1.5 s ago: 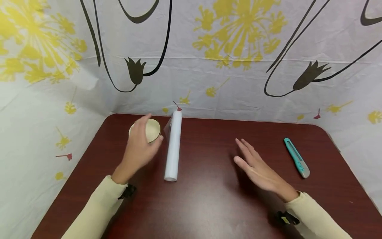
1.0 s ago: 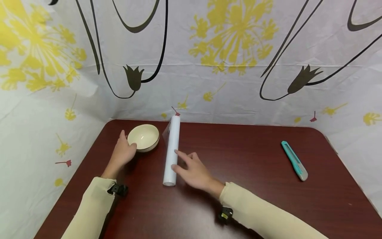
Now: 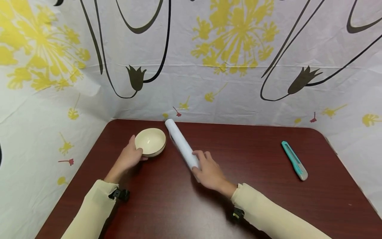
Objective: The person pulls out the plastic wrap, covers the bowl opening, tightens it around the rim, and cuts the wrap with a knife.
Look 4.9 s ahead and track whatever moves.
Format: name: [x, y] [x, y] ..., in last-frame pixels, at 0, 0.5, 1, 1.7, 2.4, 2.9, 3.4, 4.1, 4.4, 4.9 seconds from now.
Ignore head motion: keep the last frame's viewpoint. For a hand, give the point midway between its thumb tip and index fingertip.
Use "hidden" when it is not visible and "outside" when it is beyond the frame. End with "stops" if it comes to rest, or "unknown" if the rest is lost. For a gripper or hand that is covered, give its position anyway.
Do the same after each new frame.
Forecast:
cream ceramic bowl: [150, 143] [169, 154] [194, 169] [223, 183] [226, 181] stops
roll of plastic wrap: [185, 148] [204, 149] [213, 148] [217, 146] [221, 146] [222, 146] [221, 145] [221, 148] stops
left hand: [140, 142] [159, 150] [184, 160] [213, 170] [205, 145] [207, 143] [206, 135] [206, 131] [205, 132] [204, 135]
right hand: [196, 160] [224, 156] [237, 150] [243, 143] [245, 143] [244, 142] [230, 146] [240, 142] [240, 142] [247, 149]

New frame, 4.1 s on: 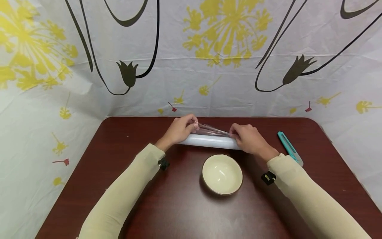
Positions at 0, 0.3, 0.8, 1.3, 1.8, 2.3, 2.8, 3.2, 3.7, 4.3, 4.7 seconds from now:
right hand: [235, 135] [236, 135] [243, 142] [244, 141] [247, 140] [247, 143] [245, 146] [248, 143] [248, 139] [250, 136] [250, 133]

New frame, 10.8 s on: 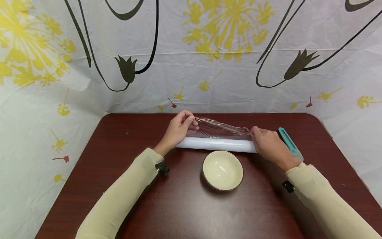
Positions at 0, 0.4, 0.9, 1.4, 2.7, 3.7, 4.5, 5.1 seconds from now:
left hand: [198, 118] [198, 118] [200, 116] [200, 116] [200, 109] [204, 112] [203, 113] [200, 111]

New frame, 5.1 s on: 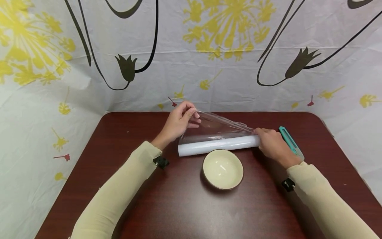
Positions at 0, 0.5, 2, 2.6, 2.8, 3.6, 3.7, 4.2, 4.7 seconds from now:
roll of plastic wrap: [219, 145] [219, 140] [221, 139] [222, 135] [223, 137] [224, 135] [224, 135] [224, 134] [223, 137]
left hand: [200, 110] [201, 110] [201, 100] [200, 91] [200, 89] [198, 77] [198, 75] [198, 69] [200, 64]
right hand: [260, 137] [262, 135] [264, 125] [268, 119] [269, 117] [273, 108] [274, 107] [276, 103] [277, 101]

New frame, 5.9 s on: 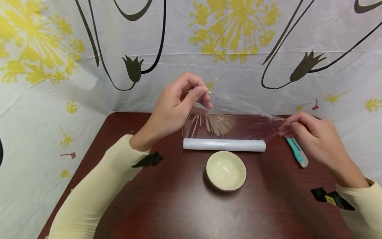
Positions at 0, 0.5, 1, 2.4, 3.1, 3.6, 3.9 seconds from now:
left hand: [208, 91] [211, 134] [217, 199] outside [224, 196] [220, 180] [216, 179]
right hand: [291, 124] [298, 149] [300, 178] [266, 195] [253, 183] [243, 182] [247, 183]

